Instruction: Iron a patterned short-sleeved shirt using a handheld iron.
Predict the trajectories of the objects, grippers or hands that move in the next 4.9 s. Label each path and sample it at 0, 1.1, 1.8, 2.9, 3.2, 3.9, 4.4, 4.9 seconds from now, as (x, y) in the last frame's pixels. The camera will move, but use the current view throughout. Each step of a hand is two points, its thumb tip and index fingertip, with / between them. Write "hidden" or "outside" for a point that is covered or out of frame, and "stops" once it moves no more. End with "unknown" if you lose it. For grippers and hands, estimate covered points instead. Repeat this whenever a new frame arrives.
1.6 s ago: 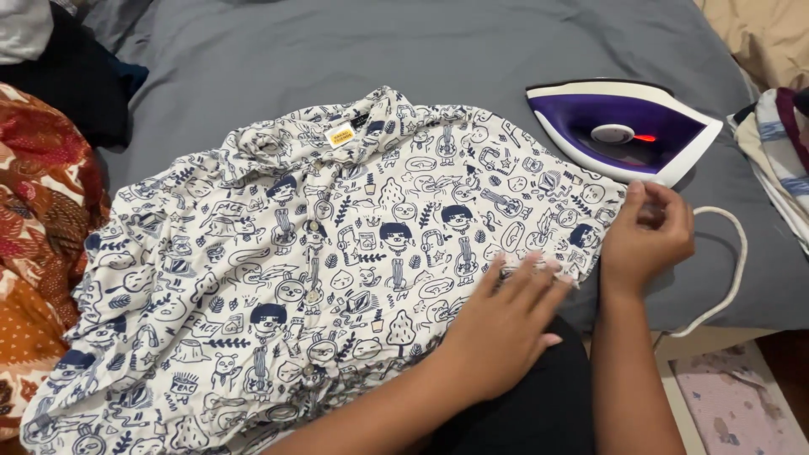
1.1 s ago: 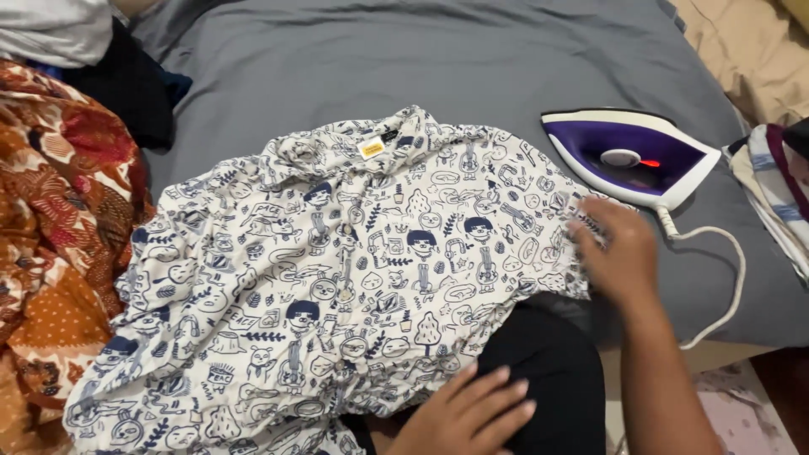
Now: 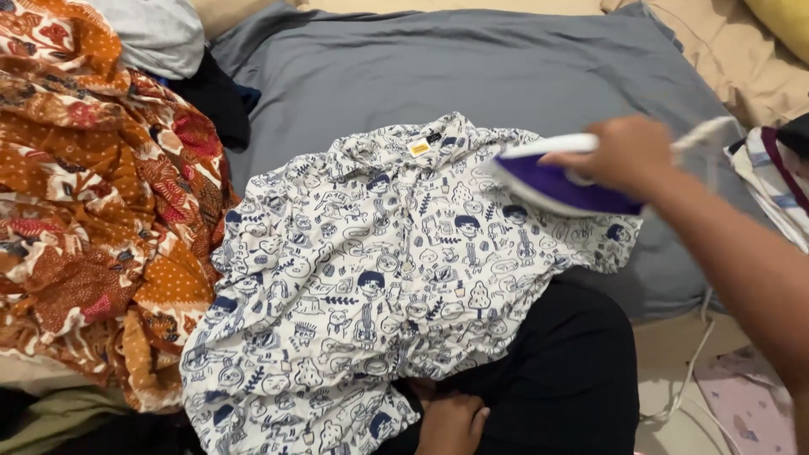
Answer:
purple and white iron: (575, 181) (543, 177) (608, 198) (603, 168) (615, 143) (587, 212) (577, 190) (589, 207)
left hand: (485, 413)/(475, 413) (497, 426)/(485, 428) (516, 428)/(503, 432) (506, 421)/(494, 423) (498, 419)/(485, 423) (498, 421)/(485, 425) (501, 424)/(488, 428) (503, 421)/(493, 425)
right hand: (548, 167)/(591, 150) (515, 145)/(561, 150) (587, 168)/(635, 159) (588, 132)/(634, 144) (608, 108)/(655, 120) (561, 194)/(604, 188) (559, 160)/(604, 164) (567, 184)/(599, 184)

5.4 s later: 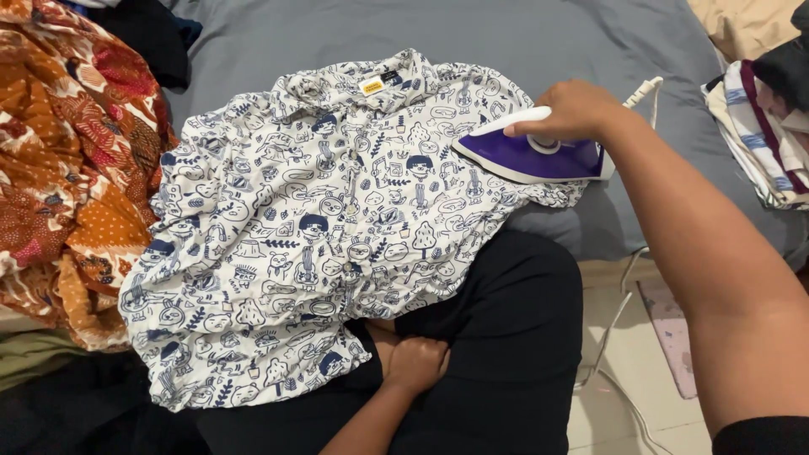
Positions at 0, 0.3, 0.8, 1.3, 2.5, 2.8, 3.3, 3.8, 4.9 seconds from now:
purple and white iron: (533, 149) (534, 155) (533, 160) (526, 165) (491, 135) (487, 128) (490, 127) (489, 125) (496, 131)
right hand: (512, 134)/(541, 128) (513, 145)/(543, 136) (512, 152)/(535, 141) (506, 159)/(530, 136) (470, 101)/(516, 99) (469, 94)/(514, 96) (470, 91)/(515, 94) (468, 93)/(515, 93) (471, 106)/(511, 94)

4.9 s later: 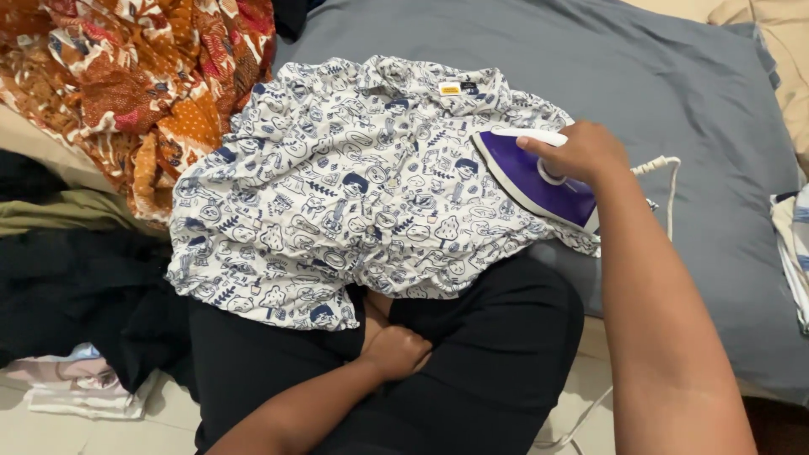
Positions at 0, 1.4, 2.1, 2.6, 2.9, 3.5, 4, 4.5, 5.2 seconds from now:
purple and white iron: (537, 174) (469, 151) (475, 201) (450, 210) (430, 208) (475, 205) (481, 197) (574, 196) (719, 216)
right hand: (521, 143)/(563, 147) (453, 112)/(504, 131) (457, 181)/(492, 177) (433, 199)/(465, 183) (413, 196)/(444, 174) (460, 187)/(495, 164) (463, 173)/(510, 172) (564, 164)/(613, 173) (665, 203)/(705, 213)

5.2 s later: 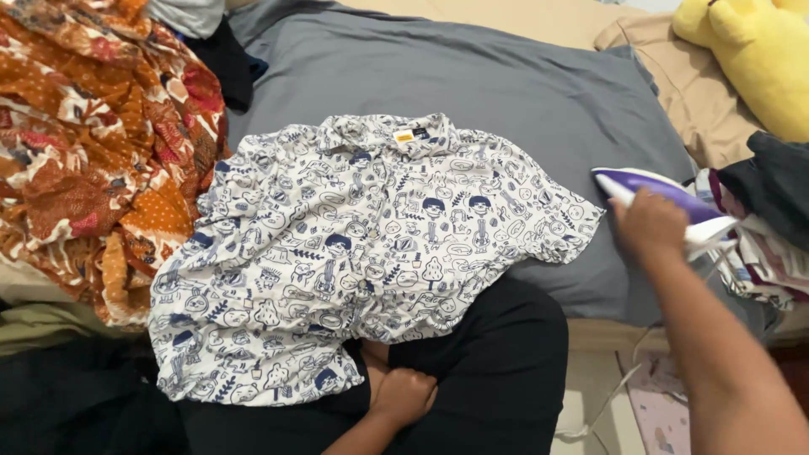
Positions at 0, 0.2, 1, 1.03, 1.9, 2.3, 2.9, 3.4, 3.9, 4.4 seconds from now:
white shirt with navy cartoon print: (354, 249) (354, 249) (382, 234) (385, 232) (389, 161) (358, 186) (351, 186) (371, 190) (368, 195) (361, 189)
purple and white iron: (664, 206) (646, 208) (658, 201) stops
left hand: (436, 390)/(426, 392) (434, 385)/(427, 385) (417, 170)/(402, 134) (420, 167)/(404, 127) outside (391, 147)/(376, 106) (399, 256)/(380, 221) (420, 357)/(408, 329) (407, 293)/(413, 294) (358, 272)/(368, 289)
right hand: (615, 201)/(650, 204) (603, 219)/(617, 197) (568, 185)/(577, 178) (570, 184)/(579, 177) (535, 64)/(539, 56) (474, 153)/(481, 143) (483, 229)/(480, 230) (509, 246)/(507, 231) (542, 264)/(538, 239) (513, 237)/(523, 216)

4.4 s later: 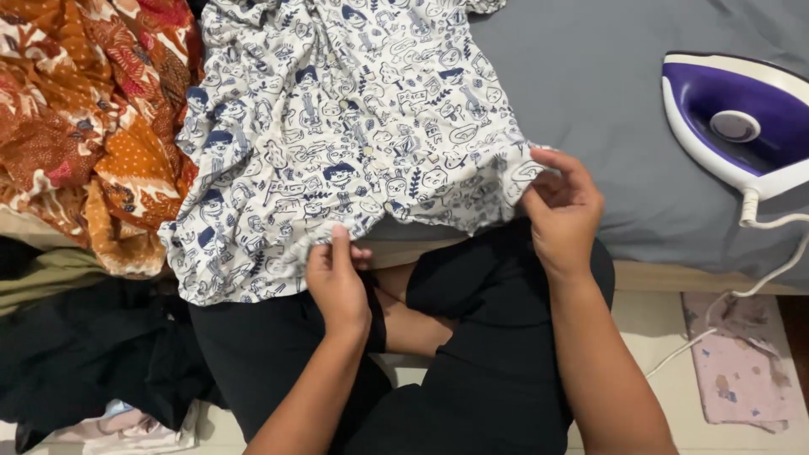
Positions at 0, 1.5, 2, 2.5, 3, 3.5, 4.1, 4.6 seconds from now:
white shirt with navy cartoon print: (344, 133) (355, 105) (349, 109) (351, 108) (345, 128) (343, 134) (338, 134) (335, 133)
left hand: (337, 232)/(352, 249) (332, 191)/(345, 175) (358, 232)/(362, 208) (360, 233)/(367, 220) (454, 233)/(450, 213) (456, 226)/(447, 226) (430, 215)/(432, 220) (458, 238)/(463, 239)
right hand: (521, 182)/(535, 153) (513, 127)/(539, 137) (549, 120)/(556, 115) (542, 118)/(543, 125) (503, 156)/(518, 145) (522, 190)/(526, 174) (529, 166)/(531, 162) (511, 182)/(526, 184)

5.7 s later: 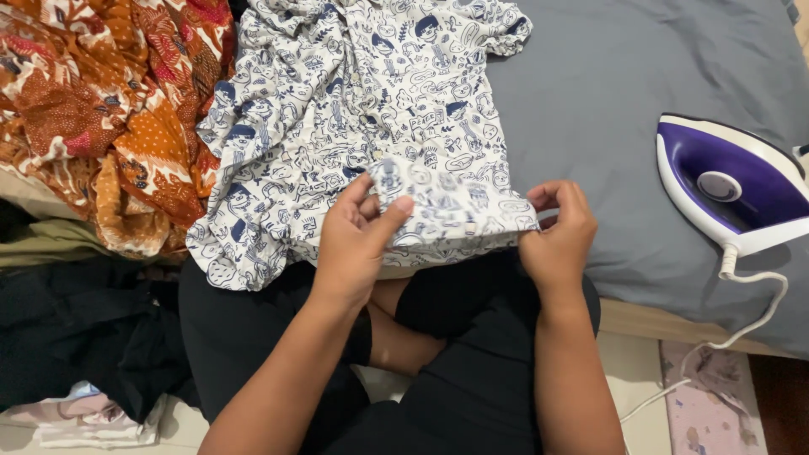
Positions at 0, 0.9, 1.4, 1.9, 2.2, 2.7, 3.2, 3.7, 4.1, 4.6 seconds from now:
white shirt with navy cartoon print: (367, 136) (376, 158) (375, 167) (374, 156) (374, 156) (374, 162) (373, 169) (367, 182) (360, 179) (368, 166)
left hand: (406, 202)/(395, 172) (415, 275)/(419, 274) (407, 273)/(418, 268) (388, 207)/(397, 183) (396, 171)/(407, 150) (375, 186)/(385, 163) (388, 236)/(394, 196) (410, 297)/(414, 255) (416, 312)/(413, 267) (391, 286)/(392, 264)
right hand: (515, 203)/(533, 197) (551, 253)/(552, 234) (548, 251)/(556, 238) (550, 250)/(554, 234) (539, 263)/(541, 244) (548, 254)/(549, 252) (516, 291)/(513, 281) (498, 254)/(516, 251) (511, 243)/(521, 247) (553, 242)/(551, 232)

